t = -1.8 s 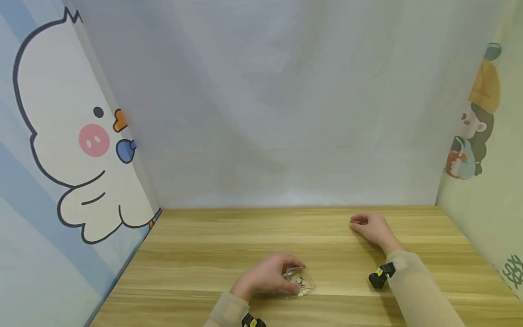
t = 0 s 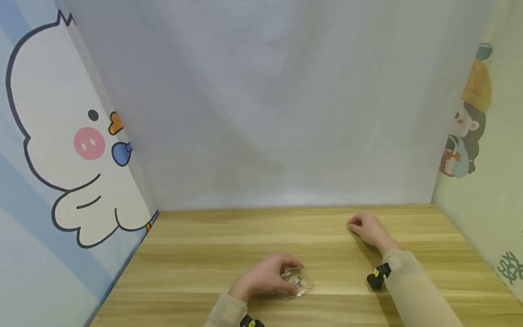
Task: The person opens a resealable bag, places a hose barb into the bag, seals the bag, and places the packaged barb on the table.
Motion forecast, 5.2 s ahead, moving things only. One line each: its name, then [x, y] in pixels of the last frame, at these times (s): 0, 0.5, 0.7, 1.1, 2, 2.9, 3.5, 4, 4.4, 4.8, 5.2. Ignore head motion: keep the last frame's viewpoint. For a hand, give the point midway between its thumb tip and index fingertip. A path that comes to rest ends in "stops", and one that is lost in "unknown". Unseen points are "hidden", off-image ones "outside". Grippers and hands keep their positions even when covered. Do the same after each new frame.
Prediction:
small metal hose barb: hidden hidden hidden hidden [341, 229] [318, 256] [305, 271] [303, 275] [301, 273] hidden hidden
right hand: [340, 222] [339, 221] [340, 221] [340, 221] [334, 226] [313, 251] [302, 266] [298, 270] [298, 269] [299, 277] [297, 279]

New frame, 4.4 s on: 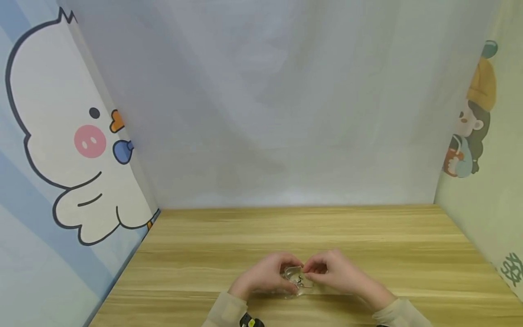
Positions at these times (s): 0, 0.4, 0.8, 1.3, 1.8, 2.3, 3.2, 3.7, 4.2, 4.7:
clear resealable plastic bag: [296, 282] [294, 280] [293, 278] [292, 278] [288, 286] [294, 278] [304, 271] [306, 260] stops
left hand: [295, 272] [295, 271] [296, 269] [295, 266] [291, 263] [288, 251] [287, 243] [287, 238] [287, 237] [288, 234]
right hand: [299, 268] [299, 276] [298, 278] [302, 275] [301, 277] [309, 262] [312, 244] [316, 241] [317, 238] [318, 235]

